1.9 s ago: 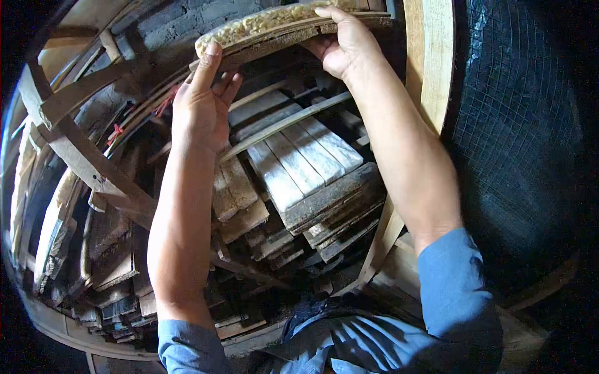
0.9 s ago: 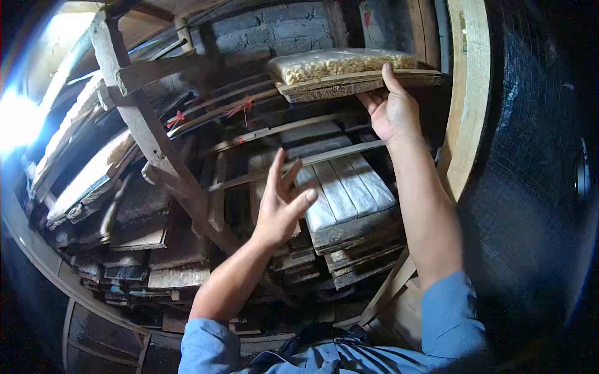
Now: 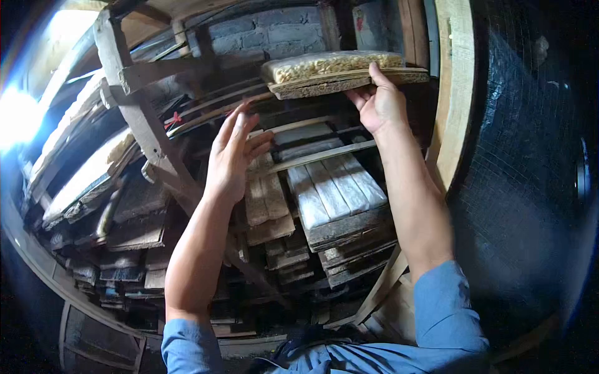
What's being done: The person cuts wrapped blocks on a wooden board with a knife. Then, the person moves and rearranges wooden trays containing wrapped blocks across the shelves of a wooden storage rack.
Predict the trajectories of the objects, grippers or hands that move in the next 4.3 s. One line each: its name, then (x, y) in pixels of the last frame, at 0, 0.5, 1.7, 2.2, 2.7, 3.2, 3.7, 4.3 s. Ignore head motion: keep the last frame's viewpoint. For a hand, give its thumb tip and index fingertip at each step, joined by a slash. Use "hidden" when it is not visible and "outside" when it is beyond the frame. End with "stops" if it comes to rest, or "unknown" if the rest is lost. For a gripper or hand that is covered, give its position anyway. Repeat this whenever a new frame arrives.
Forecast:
left hand: (240, 117)/(247, 105) (206, 227)/(219, 206) (187, 373)/(193, 365) outside (158, 366)/(163, 364) (145, 346)/(151, 347) (143, 320)/(150, 324) (155, 310)/(159, 310)
right hand: (374, 62)/(367, 62) (375, 68)/(364, 71) (265, 294)/(267, 286) (242, 347)/(243, 347) (222, 337)/(224, 341) (217, 339)/(213, 344) (189, 317)/(196, 322) (202, 304)/(207, 307)

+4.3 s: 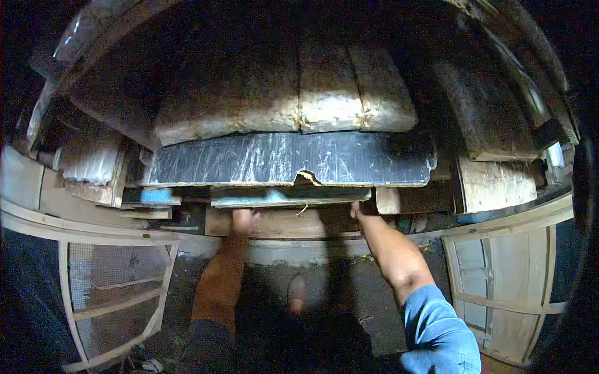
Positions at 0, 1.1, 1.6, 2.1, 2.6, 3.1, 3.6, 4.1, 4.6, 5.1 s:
blue-edged wooden tray with wrapped blocks: hidden (302, 212) (304, 213) (321, 220) (345, 255) (357, 293) (342, 335) (351, 355) outside outside
left hand: (245, 197)/(247, 196) (251, 208)/(253, 207) (242, 187)/(252, 186) (251, 202)/(276, 199) (263, 274)/(292, 268) (279, 336)/(302, 325) (261, 356)/(284, 350) (277, 368)/(291, 368) outside outside
right hand: (354, 187)/(351, 191) (350, 206)/(355, 198) (350, 191)/(354, 187) (368, 204)/(370, 200) (404, 255)/(393, 268) (414, 303)/(398, 311) (398, 358)/(381, 362) (393, 373)/outside outside outside

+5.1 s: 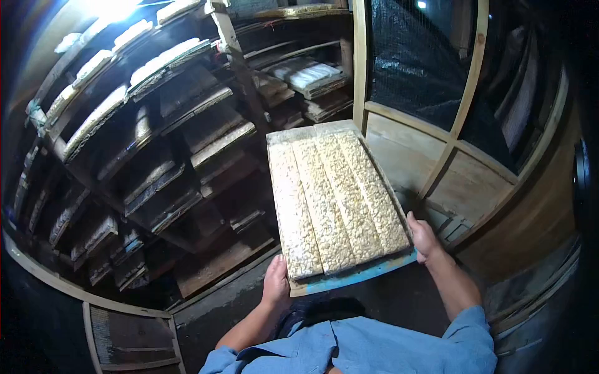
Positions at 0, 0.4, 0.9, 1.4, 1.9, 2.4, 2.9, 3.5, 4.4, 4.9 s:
blue-edged wooden tray with wrapped blocks: (335, 204) (338, 200) (349, 184) (353, 178) (365, 162) (364, 171) (361, 189) (375, 178) (381, 162) (381, 163)
left hand: (282, 256)/(294, 253) (279, 251)/(288, 256) (276, 242)/(291, 237) (282, 235)/(297, 228) (287, 223)/(303, 218) (288, 225)/(304, 218) (312, 263)/(301, 218) (340, 252)/(319, 211) (363, 231)/(337, 194) (363, 228)/(344, 197)
right hand: (409, 213)/(394, 223) (403, 225)/(389, 223) (408, 230)/(394, 225) (416, 223)/(400, 220) (429, 194)/(420, 191) (433, 203)/(429, 195) (405, 269)/(425, 247) (427, 237)/(441, 226) (442, 202)/(454, 202) (441, 209)/(452, 206)

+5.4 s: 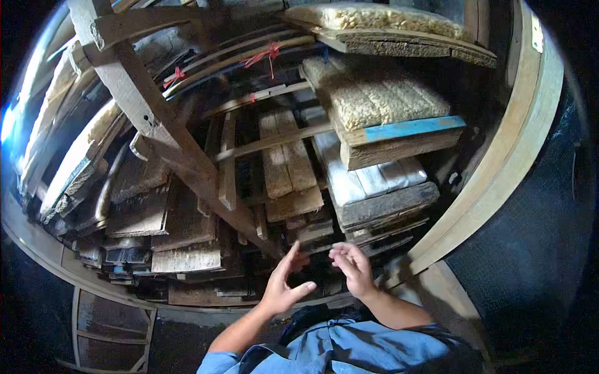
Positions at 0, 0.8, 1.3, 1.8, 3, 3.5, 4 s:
narrow wooden board with two wrapped blocks: (288, 164) (286, 167) (288, 185) (275, 228) outside outside (184, 138)
left hand: (316, 286)/(296, 243) (226, 331)/(225, 311) (215, 338)/(213, 318) (207, 339)/(209, 320) outside/(278, 367) outside/(264, 369) outside/(233, 355)
right hand: (339, 254)/(335, 246) (299, 198)/(299, 192) (304, 230)/(303, 213) (301, 278)/(303, 268) outside unknown

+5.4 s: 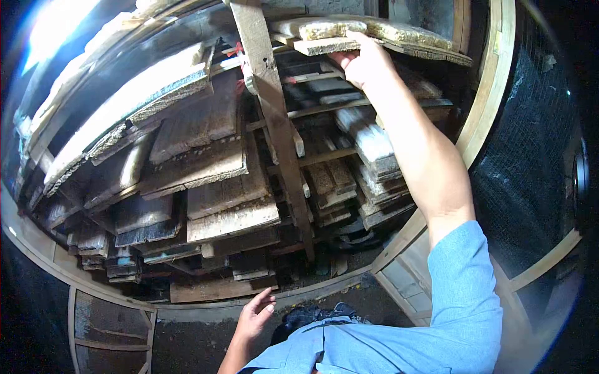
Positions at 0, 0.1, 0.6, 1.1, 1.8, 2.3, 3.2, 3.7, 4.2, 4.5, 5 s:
narrow wooden board with two wrapped blocks: (320, 36) (323, 35) (371, 67) (439, 172) (387, 153) (325, 112) (317, 101) stops
narrow board with wrapped block and wooden mold: (329, 180) (329, 180) (329, 180) (329, 180) (329, 180) (329, 180) (329, 180) (333, 182) (336, 180) (338, 185) (344, 208)
left hand: (273, 306)/(269, 290) (273, 306)/(269, 289) (308, 266)/(308, 238) (409, 209)/(411, 168) (357, 260)/(354, 229) (242, 295)/(261, 275) (257, 293)/(273, 277) (275, 296)/(284, 286) (273, 296)/(283, 285) (268, 294)/(281, 285) (271, 289)/(285, 285)
right hand: (350, 30)/(347, 30) (353, 34)/(349, 31) (445, 95)/(432, 88) (514, 248)/(498, 213) (434, 208)/(430, 194) (355, 141)/(354, 136) (335, 211)/(335, 213) (334, 199)/(332, 197) (335, 198)/(334, 196) (340, 211)/(338, 210) (353, 255)/(352, 251)

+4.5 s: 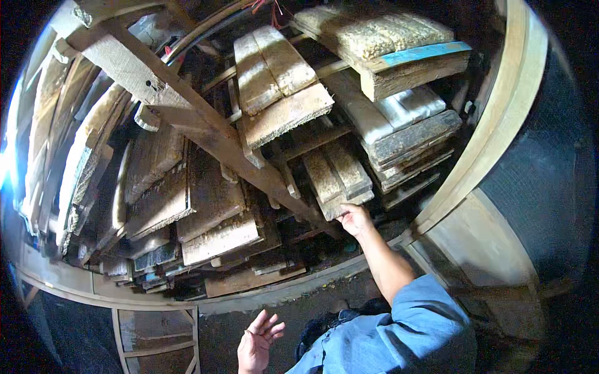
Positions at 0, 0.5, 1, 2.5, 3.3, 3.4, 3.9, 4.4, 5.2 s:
narrow board with wrapped block and wooden mold: (335, 175) (336, 217) (375, 292) hidden (35, 136) (53, 101) (180, 0) outside (184, 2)
left hand: (245, 330)/(265, 313) (257, 316)/(277, 305) (315, 321)/(327, 308) unknown
right hand: (343, 204)/(341, 202) (357, 262)/(356, 258) (396, 337)/(394, 322) unknown

